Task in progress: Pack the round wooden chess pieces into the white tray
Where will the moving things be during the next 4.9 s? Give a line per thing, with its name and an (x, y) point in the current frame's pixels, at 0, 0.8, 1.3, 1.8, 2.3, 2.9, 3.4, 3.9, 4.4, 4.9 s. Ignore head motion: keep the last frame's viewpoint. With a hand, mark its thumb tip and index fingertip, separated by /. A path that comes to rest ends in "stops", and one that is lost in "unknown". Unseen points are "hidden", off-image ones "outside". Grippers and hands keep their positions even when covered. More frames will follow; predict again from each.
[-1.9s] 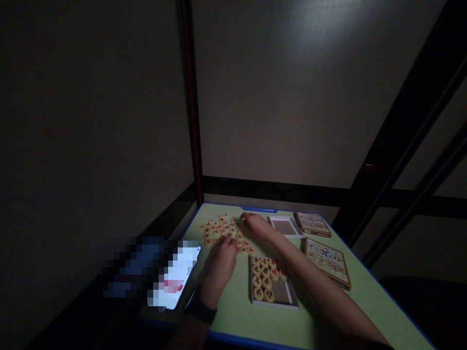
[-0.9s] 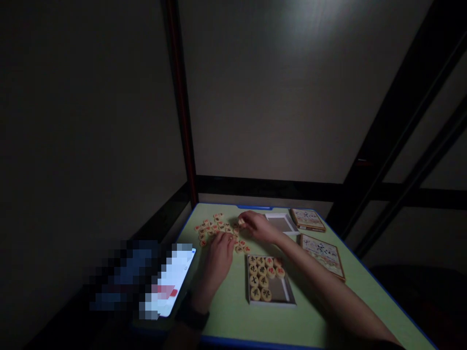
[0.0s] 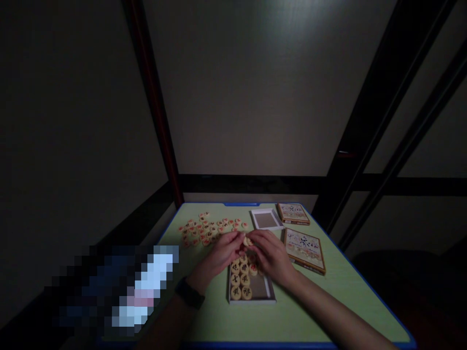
round wooden chess piece: (247, 241) (249, 246) (250, 246) hidden hidden hidden (254, 280) stops
round wooden chess piece: (244, 242) (247, 250) (249, 250) hidden hidden hidden hidden hidden hidden hidden
left hand: (246, 235)/(246, 240) (249, 244)/(250, 245) (247, 240)/(248, 244) (242, 240)/(239, 247) (243, 243)/(240, 248) stops
right hand: (253, 245)/(246, 238) (250, 250)/(247, 241) (251, 249)/(247, 242) (267, 285)/(253, 283) (264, 285)/(253, 285) (260, 286)/(253, 284) (270, 283)/(261, 284) (268, 277)/(258, 279) (267, 268)/(260, 267) (264, 267)/(258, 265)

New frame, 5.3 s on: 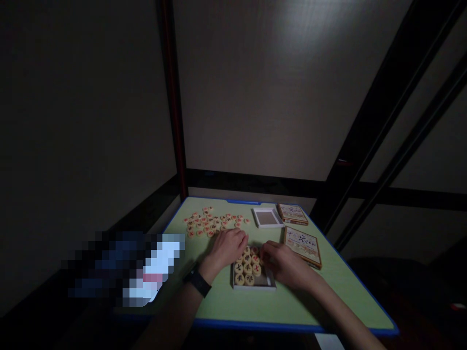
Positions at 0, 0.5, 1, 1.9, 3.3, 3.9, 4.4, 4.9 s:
round wooden chess piece: hidden hidden hidden hidden (228, 212) (248, 230) (250, 233) (250, 235)
left hand: (245, 237)/(243, 244) (242, 233)/(242, 240) (239, 236)/(239, 238) (211, 227)/(211, 227) (223, 221)/(223, 223) (246, 227)/(246, 227) (248, 227)/(246, 233) (250, 228)/(245, 234)
right hand: (266, 260)/(262, 261) (265, 240)/(257, 240) (249, 222)/(244, 219) (227, 223)/(223, 224) (230, 215)/(227, 212) (249, 234)/(245, 226) (252, 237)/(248, 230) (251, 239)/(246, 231)

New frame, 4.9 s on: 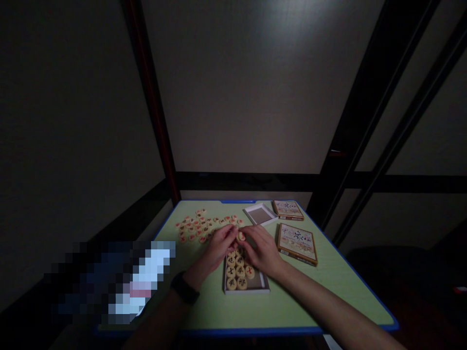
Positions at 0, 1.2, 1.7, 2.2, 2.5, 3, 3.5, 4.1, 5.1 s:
round wooden chess piece: (241, 236) (241, 237) (241, 235) (242, 238) (248, 236) hidden hidden (259, 271) (259, 271)
left hand: (240, 229)/(237, 235) (240, 233)/(240, 233) (240, 232)/(240, 229) (242, 233)/(241, 231) (238, 227)/(237, 230) (241, 231)/(238, 232) (241, 231)/(238, 232) (240, 232)/(239, 233) (215, 231)/(224, 227)
right hand: (242, 241)/(237, 233) (240, 243)/(239, 235) (241, 242)/(240, 231) (243, 242)/(238, 234) (249, 242)/(245, 234) (260, 271)/(254, 271) (263, 271)/(259, 269) (264, 280)/(256, 269) (257, 231)/(247, 227)

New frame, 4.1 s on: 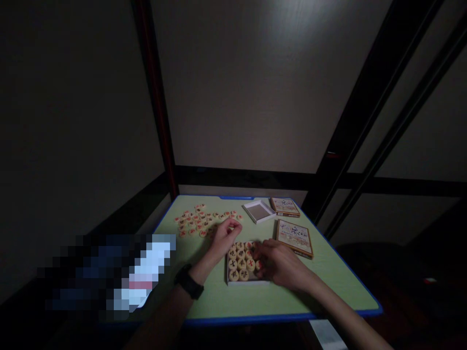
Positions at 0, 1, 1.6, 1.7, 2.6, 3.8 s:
left hand: (241, 227)/(240, 228) (216, 225)/(224, 222) (196, 235)/(203, 225) (190, 233)/(198, 225) (188, 234)/(194, 232) (198, 229)/(201, 230)
right hand: (264, 272)/(256, 263) (258, 226)/(248, 222) (256, 233)/(247, 230) (256, 232)/(247, 229) (255, 233)/(247, 231) (254, 233)/(247, 233)

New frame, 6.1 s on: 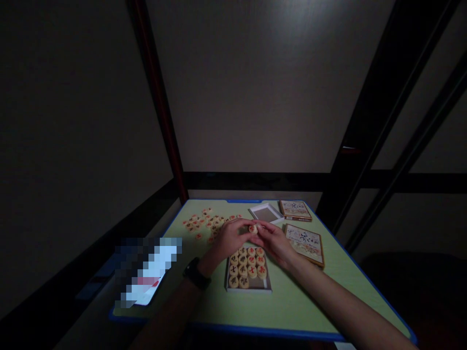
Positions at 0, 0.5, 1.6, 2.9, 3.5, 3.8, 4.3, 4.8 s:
round wooden chess piece: (252, 229) (245, 227) (251, 233) (258, 258) (263, 279) (261, 281) (263, 282) hidden
round wooden chess piece: (256, 229) (255, 228) (251, 238) (257, 263) (263, 284) hidden hidden hidden
left hand: (252, 232)/(255, 225) (247, 233)/(248, 225) (249, 237)/(251, 231) (241, 226)/(246, 221) (241, 228)/(246, 223) (244, 231)/(248, 228) (246, 235)/(250, 232) (247, 235)/(250, 232)
right hand: (256, 227)/(253, 222) (255, 230)/(254, 224) (248, 238)/(248, 231) (255, 262)/(246, 260) (260, 283)/(252, 286) (264, 283)/(255, 284) (259, 305)/(263, 289) (263, 305)/(267, 295)

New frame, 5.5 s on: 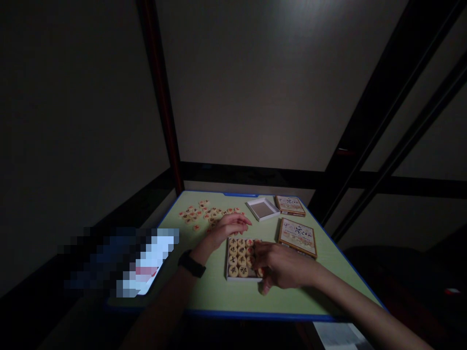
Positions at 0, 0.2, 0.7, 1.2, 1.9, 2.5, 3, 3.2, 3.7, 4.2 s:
round wooden chess piece: hidden hidden hidden hidden hidden (207, 204) (248, 241) (249, 247) (253, 269) (253, 273)
left hand: (247, 229)/(250, 226) (247, 229)/(250, 226) (247, 229)/(250, 226) (244, 226)/(248, 221) (202, 218)/(206, 215) (209, 214)/(212, 210) (249, 248)/(249, 229) (249, 256)/(251, 233) (245, 219)/(243, 223) (245, 217)/(245, 226)
right hand: (259, 293)/(264, 283) (260, 293)/(265, 285) (261, 291)/(265, 286) (260, 294)/(262, 287) (253, 228)/(254, 234) (254, 229)/(254, 233) (248, 247)/(242, 241) (248, 255)/(242, 247) (252, 288)/(249, 271) (253, 291)/(248, 271)

